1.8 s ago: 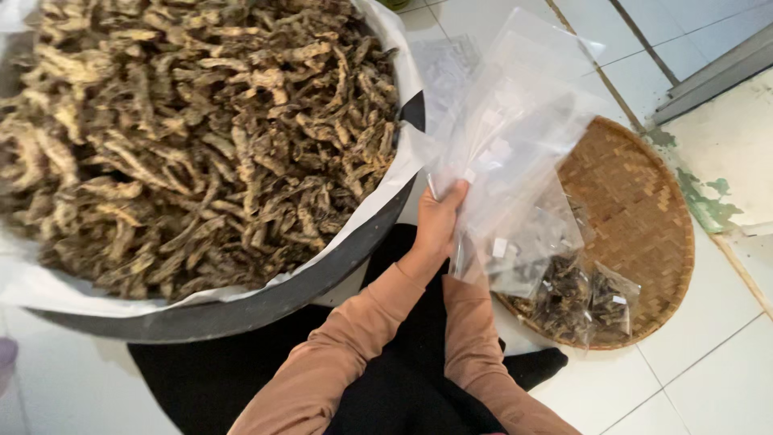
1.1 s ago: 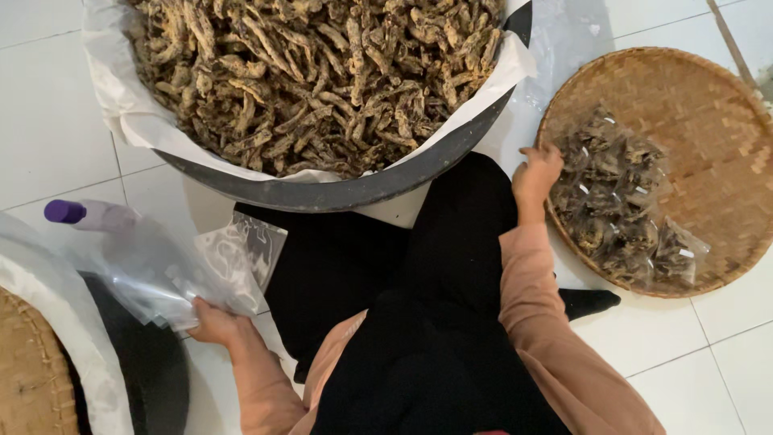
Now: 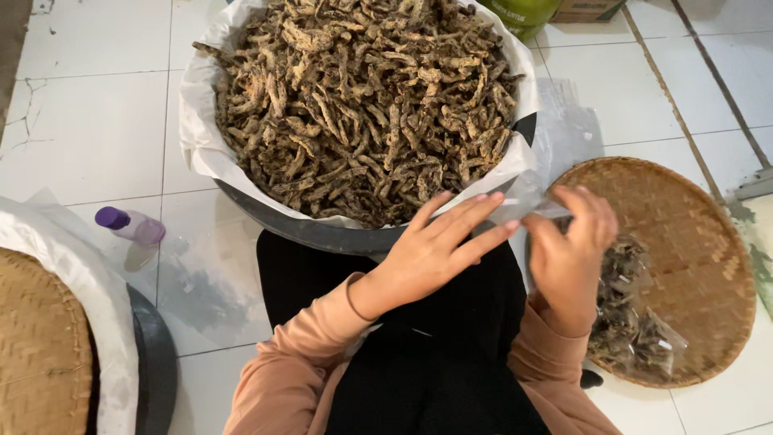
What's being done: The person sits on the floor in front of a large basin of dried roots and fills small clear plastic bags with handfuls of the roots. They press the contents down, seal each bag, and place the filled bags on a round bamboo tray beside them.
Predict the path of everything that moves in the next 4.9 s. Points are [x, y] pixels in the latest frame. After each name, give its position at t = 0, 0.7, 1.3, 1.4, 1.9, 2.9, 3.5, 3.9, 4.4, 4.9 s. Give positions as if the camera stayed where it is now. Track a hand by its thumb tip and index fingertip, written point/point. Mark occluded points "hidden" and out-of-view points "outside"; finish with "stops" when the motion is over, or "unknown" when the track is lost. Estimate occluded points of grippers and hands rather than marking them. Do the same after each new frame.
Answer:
small clear plastic bag with white label: [527, 203] [329, 127] [301, 136] [294, 139] [292, 135] [287, 153] [336, 155] [343, 144] [338, 137] [344, 145]
handful of dried roots: hidden hidden hidden hidden hidden hidden [415, 130] [444, 92] [393, 102] [359, 126]
left hand: [470, 254]/[498, 218] [371, 177]/[333, 168] [351, 220]/[315, 202] [273, 204]/[251, 164] [283, 200]/[288, 118] [209, 170]/[217, 156] [278, 163]/[303, 166] [286, 157]/[319, 147] [278, 168]/[317, 149] [287, 160]/[325, 142]
right hand: [535, 223]/[534, 221] [413, 172]/[402, 160] [372, 210]/[343, 191] [365, 212]/[331, 202] [333, 215]/[307, 193] [376, 151]/[404, 103] [411, 138]/[405, 118] [473, 87]/[457, 69] [410, 91]/[395, 81] [386, 123]/[365, 100]

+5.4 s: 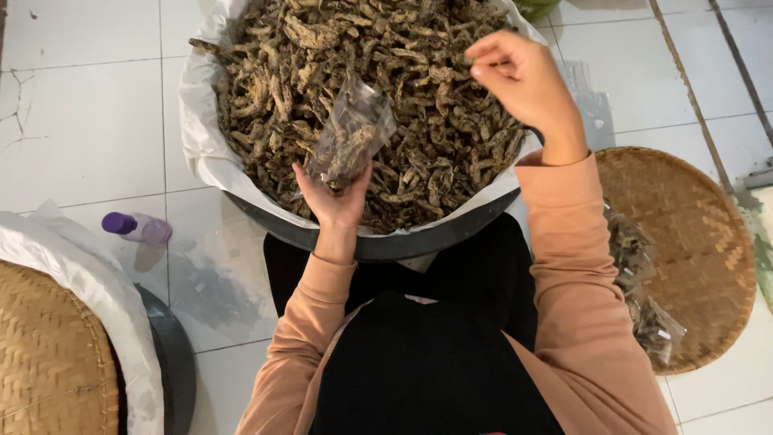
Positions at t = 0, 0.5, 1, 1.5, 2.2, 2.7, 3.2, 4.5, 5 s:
small clear plastic bag with white label: [350, 135] [389, 119] [384, 126] [382, 137] [369, 144] [363, 144] [358, 135] [336, 118] [348, 139]
handful of dried roots: [348, 147] [382, 132] [374, 138] [374, 145] hidden hidden hidden hidden hidden
handful of dried roots: hidden [480, 103] [495, 66] [444, 89] [415, 122] [388, 137] [379, 142] hidden hidden
left hand: [294, 165]/[326, 147] [315, 139]/[347, 125] [315, 149]/[358, 135] [320, 146]/[365, 132] [305, 153]/[337, 136] [310, 149]/[335, 128] [300, 148]/[329, 125] [330, 128]/[347, 116] [316, 140]/[339, 122]
right hand: [466, 76]/[465, 52] [472, 125]/[460, 89] [483, 77]/[494, 57] [431, 98]/[439, 64] [421, 136]/[417, 106] [409, 146]/[401, 126] [405, 157]/[410, 130] [401, 157]/[396, 135] [416, 148]/[418, 139]

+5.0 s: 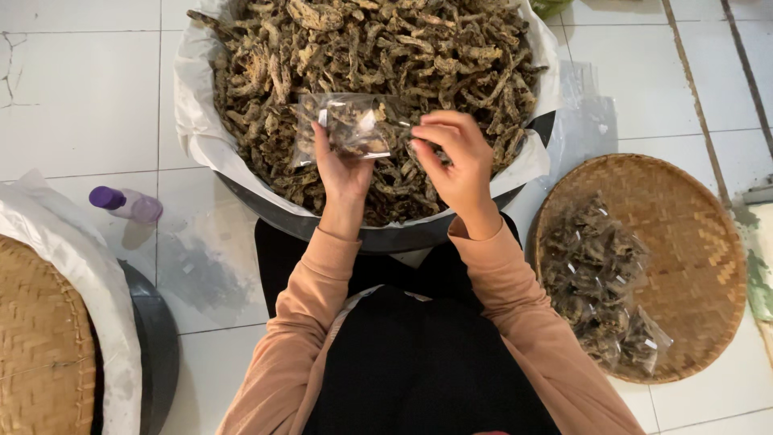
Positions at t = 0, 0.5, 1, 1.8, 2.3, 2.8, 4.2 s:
small clear plastic bag with white label: [348, 127] [347, 127] [331, 125] [345, 127] [342, 119] [363, 111] [574, 219]
left hand: [315, 126]/[340, 109] [310, 128]/[339, 117] [289, 129]/[317, 112] [313, 134]/[334, 116] [318, 124]/[338, 112] [351, 116]/[370, 107] [245, 246]/[209, 243]
right hand: [416, 140]/[418, 131] [442, 121]/[464, 121] [453, 116]/[458, 112] [409, 151]/[413, 131] [388, 130]/[376, 114] [388, 153]/[375, 128] [529, 235]/[543, 234]

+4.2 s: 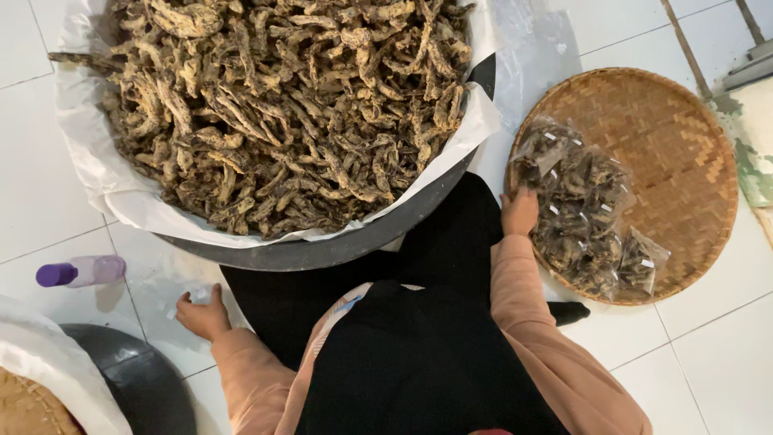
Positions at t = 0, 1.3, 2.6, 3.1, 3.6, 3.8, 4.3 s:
small clear plastic bag with white label: hidden hidden [192, 155] [275, 170] [252, 171] [276, 133] [295, 229]
round bamboo tray with filled bags: [622, 186] [589, 169] stops
left hand: [216, 275]/[178, 283] [233, 291]/[229, 298] [254, 179]/[241, 182] [310, 184]/[275, 174] [320, 199]/[266, 157] [341, 220]/[299, 172] [278, 246]/[231, 172]
right hand: [503, 183]/[516, 179] [613, 183]/[618, 171] [312, 207]/[285, 193] [335, 189]/[311, 177] [336, 199]/[304, 172] [331, 182]/[305, 148] [259, 250]/[225, 225]

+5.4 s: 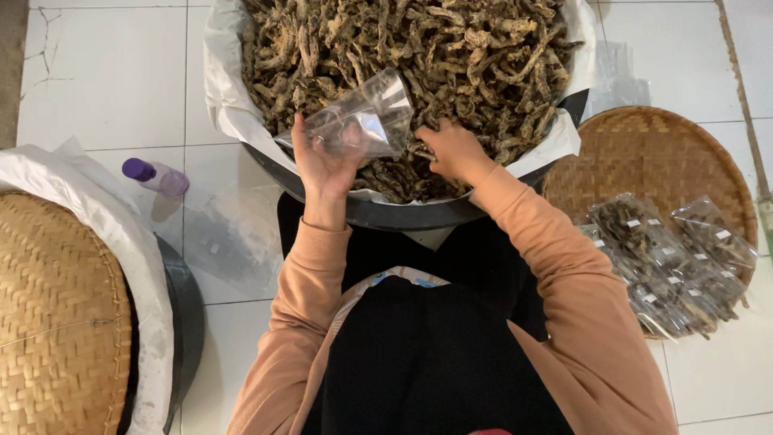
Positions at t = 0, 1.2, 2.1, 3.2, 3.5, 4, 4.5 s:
small clear plastic bag with white label: [360, 118] [377, 103] [377, 96] [355, 116] [356, 114] [375, 106] [332, 102]
handful of dried roots: [425, 145] [470, 43] [420, 73] [360, 128] [362, 130] hidden hidden
left hand: [295, 118]/[328, 116] [316, 129]/[356, 115] [310, 120]/[348, 94] [300, 116]/[321, 88] [300, 97]/[329, 77] [346, 102]/[360, 91] [287, 108]/[306, 90]
right hand: [430, 163]/[419, 128] [436, 69]/[463, 41] [439, 78]/[450, 56] [419, 127]/[404, 119] [411, 159]/[408, 146] [419, 127]/[417, 112] [409, 152]/[410, 129]

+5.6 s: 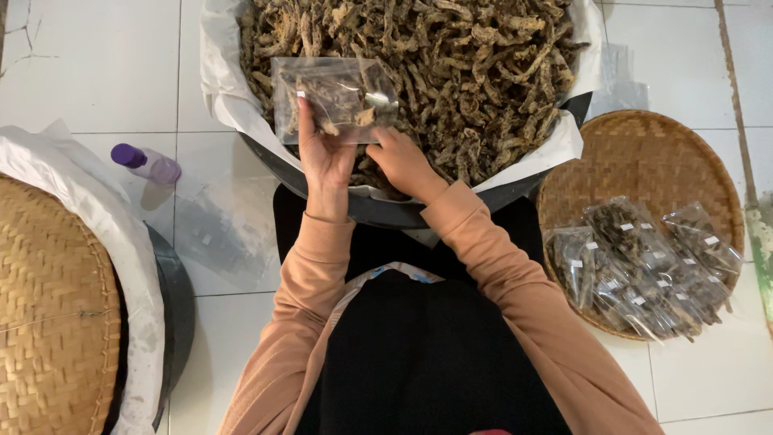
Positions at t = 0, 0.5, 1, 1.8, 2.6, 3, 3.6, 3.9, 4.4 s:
small clear plastic bag with white label: [333, 101] [356, 105] [367, 105] [356, 110] [380, 112] [392, 115] [463, 100] [626, 170] [574, 251]
few dried root pieces: [377, 147] [431, 115] hidden hidden hidden hidden hidden hidden hidden
few dried root pieces: hidden hidden hidden [411, 133] [467, 132] [430, 133] hidden hidden hidden
left hand: [297, 101]/[315, 86] [319, 103]/[340, 90] [346, 111]/[363, 102] [321, 109]/[349, 95] [345, 112]/[374, 104] [370, 116]/[392, 109] [471, 135]/[480, 126] [338, 129]/[307, 103] [286, 253]/[245, 214]
right hand: [373, 158]/[364, 147] [439, 135]/[456, 135] [400, 148]/[392, 120] [403, 135]/[405, 116] [490, 149]/[503, 148] [444, 138]/[443, 127] [460, 167]/[485, 117] [593, 206]/[634, 176] [575, 247]/[582, 227]

